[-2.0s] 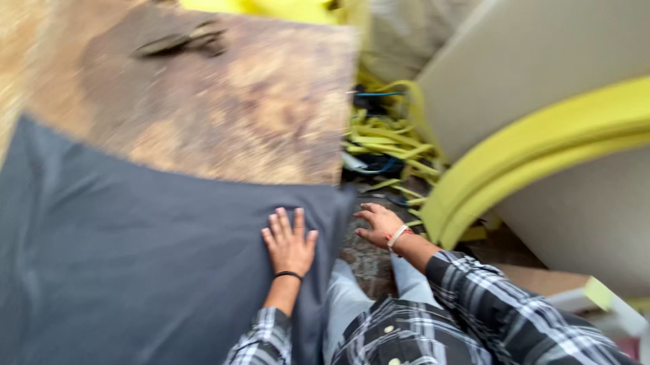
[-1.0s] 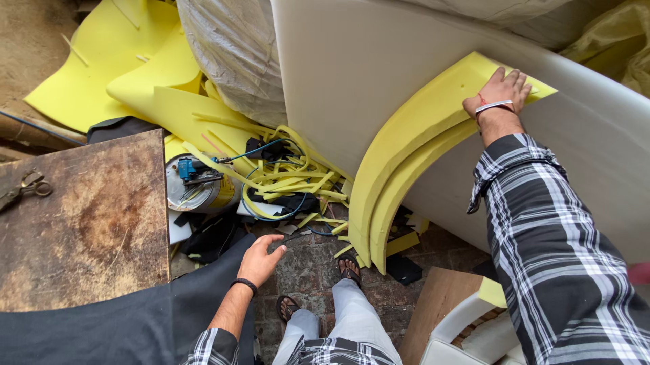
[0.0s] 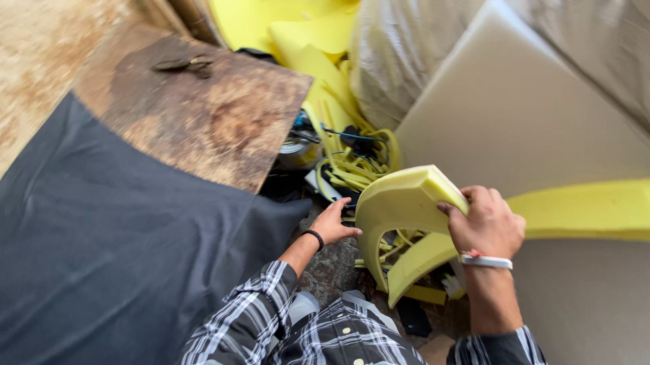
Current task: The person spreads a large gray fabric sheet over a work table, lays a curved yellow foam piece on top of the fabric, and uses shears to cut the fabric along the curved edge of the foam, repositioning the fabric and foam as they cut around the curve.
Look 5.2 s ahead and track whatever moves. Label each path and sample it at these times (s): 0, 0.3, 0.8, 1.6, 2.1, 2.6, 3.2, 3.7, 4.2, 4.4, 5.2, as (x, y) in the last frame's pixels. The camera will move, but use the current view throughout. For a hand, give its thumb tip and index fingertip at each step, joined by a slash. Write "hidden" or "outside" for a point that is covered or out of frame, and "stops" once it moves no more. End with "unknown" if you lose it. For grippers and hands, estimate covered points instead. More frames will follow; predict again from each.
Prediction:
gray fabric sheet: (107, 248) (107, 248) (107, 248) (107, 248) (107, 248) (107, 248) (107, 248) (107, 248) (107, 248) (107, 248) (55, 329)
curved yellow foam piece: (391, 198) (354, 201) (295, 178) (186, 220) (172, 206) (179, 202) (169, 213) (153, 222) (168, 227) (172, 229) (183, 235)
left hand: (360, 233)/(348, 196) (333, 233)/(316, 196) (280, 215)/(268, 203) (123, 213)/(119, 215) (178, 231)/(145, 228) (179, 232)/(145, 223) (181, 239)/(148, 239) (197, 244)/(156, 254) (197, 243)/(155, 251) (200, 242)/(158, 250) (223, 258)/(195, 267)
right hand: (440, 205)/(463, 197) (395, 192)/(412, 181) (266, 158)/(263, 137) (194, 215)/(217, 207) (171, 200)/(190, 194) (200, 199)/(212, 199) (183, 217)/(188, 197) (174, 230)/(173, 203) (189, 228)/(184, 207) (242, 229)/(242, 215) (275, 211)/(271, 195)

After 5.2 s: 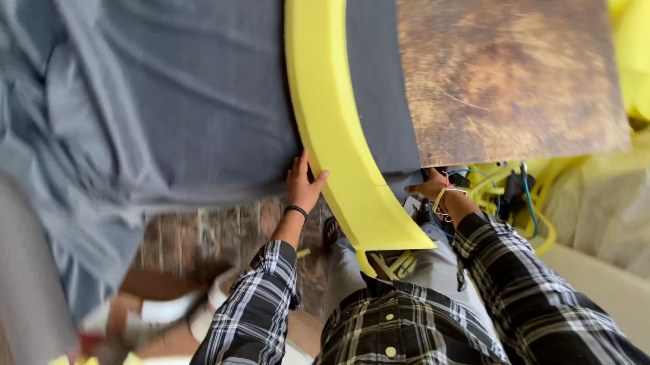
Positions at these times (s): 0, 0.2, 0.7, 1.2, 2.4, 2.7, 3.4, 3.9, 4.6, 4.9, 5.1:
gray fabric sheet: (188, 91) (204, 142) (237, 168) (228, 179) (224, 153) (242, 168) (285, 201) (287, 210) (276, 205) (268, 199) (266, 196)
curved yellow foam piece: (327, 112) (329, 134) (328, 142) stops
large metal shears: outside outside hidden hidden outside outside (472, 184) (451, 242) (412, 257) (394, 260) (389, 263)
left hand: (328, 171)/(305, 146) (349, 216)/(318, 203) (346, 271)/(344, 265) (403, 272)/(401, 266) (403, 253)/(401, 252) (410, 259)/(404, 250) (416, 267)/(417, 263) (427, 259)/(429, 257) (418, 275)/(424, 269) (411, 291)/(417, 288) (404, 300)/(410, 298)
right hand: (402, 188)/(414, 168) (393, 187)/(394, 171) (404, 221)/(410, 209) (434, 258)/(443, 256) outside outside (510, 193)/(512, 194) (487, 253)/(499, 240) (439, 268)/(448, 262) (417, 275)/(428, 266) (411, 277)/(421, 267)

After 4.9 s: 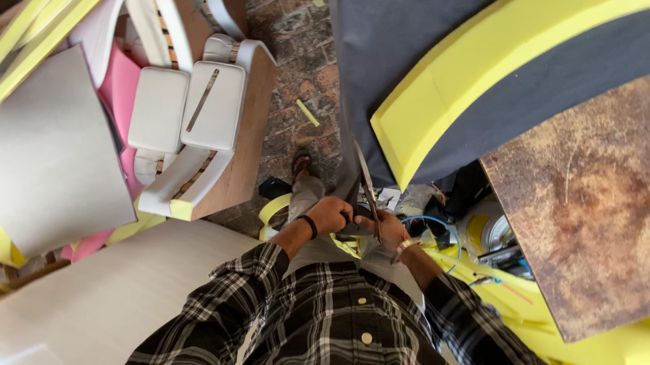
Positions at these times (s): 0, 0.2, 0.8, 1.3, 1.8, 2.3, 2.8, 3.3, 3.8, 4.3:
gray fabric sheet: (386, 41) (387, 41) outside outside outside outside outside outside outside outside
large metal shears: (369, 190) (362, 190) (349, 172) (364, 134) (373, 115) (396, 86) (407, 77) (417, 84) (429, 72) (470, 36)
left hand: (338, 221)/(344, 225) (324, 220)/(329, 224) (282, 203)/(292, 213) (260, 188)/(267, 199) (252, 192)/(252, 200) (267, 163)/(270, 164) (398, 18)/(411, 13) (453, 4)/outside outside outside
right hand: (358, 219)/(367, 228) (352, 215)/(362, 225) (323, 187)/(326, 197) (326, 146)/(330, 161) (345, 118)/(340, 134) (363, 90)/(357, 108) (375, 78)/(366, 99) (384, 77)/(372, 101) (400, 59)/(387, 89) (438, 27)/(422, 54)

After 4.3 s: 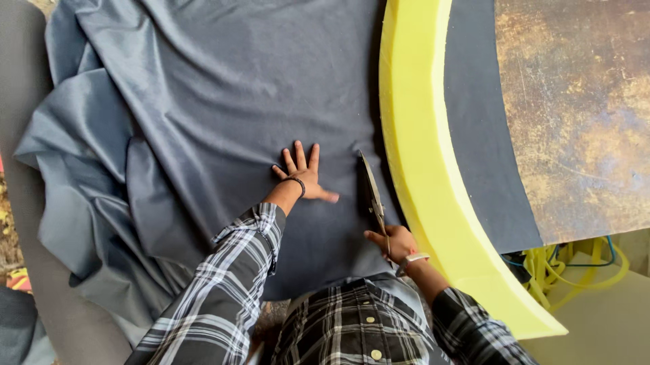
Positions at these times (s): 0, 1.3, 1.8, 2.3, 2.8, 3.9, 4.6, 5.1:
gray fabric sheet: (244, 142) (242, 102) (239, 76) (237, 64) (239, 60) (235, 41) (234, 31) (234, 34)
large metal shears: (376, 203) (355, 123) (354, 84) (357, 61) (363, 20) outside outside outside
left hand: (333, 200)/(313, 146) (329, 146)/(301, 84) (319, 121)/(310, 51) (322, 111)/(311, 41) (323, 111)/(312, 43) (330, 78)/(311, 15) stops
right hand: (366, 234)/(377, 245) (338, 144)/(347, 162) (333, 100)/(339, 125) (334, 81)/(341, 99) (340, 38)/(346, 61) outside/(353, 4) outside outside

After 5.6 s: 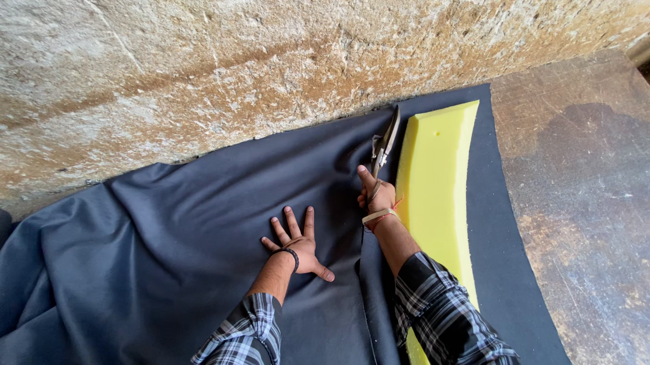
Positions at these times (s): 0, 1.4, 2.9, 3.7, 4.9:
gray fabric sheet: (223, 243) (261, 315) outside outside outside
curved yellow foam piece: (435, 228) (435, 228) (435, 228) (435, 228) outside
large metal shears: (383, 152) outside outside outside outside
left hand: (332, 282)/(308, 208) outside/(348, 332) outside outside outside
right hand: (361, 166)/(366, 187) outside outside outside outside

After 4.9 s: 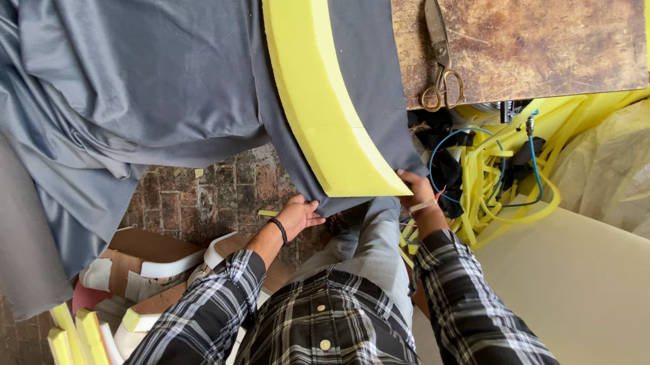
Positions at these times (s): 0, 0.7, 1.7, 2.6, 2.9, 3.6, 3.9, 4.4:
gray fabric sheet: (173, 81) (162, 64) (166, 47) (168, 74) (165, 72) (167, 62) (158, 58) (144, 13)
curved yellow foam piece: (310, 86) (305, 91) (304, 80) (309, 89) (309, 84) (310, 74) (309, 64) (307, 40)
large metal shears: (442, 56) (442, 56) (442, 48) (431, 171) (420, 167) (403, 147) (396, 140) (393, 146)
left hand: (317, 201)/(321, 199) (312, 192)/(314, 195) (409, 206)/(403, 202) (406, 205)/(404, 206) (403, 208)/(403, 208) (404, 208)/(400, 212) (405, 207)/(404, 209) (405, 116)/(414, 111)
right hand: (399, 165)/(396, 169) (423, 185)/(418, 192) (435, 99)/(444, 83) (437, 205)/(448, 200) (425, 204)/(444, 203) (403, 180)/(421, 189) (391, 169)/(412, 181) (382, 173)/(405, 187)

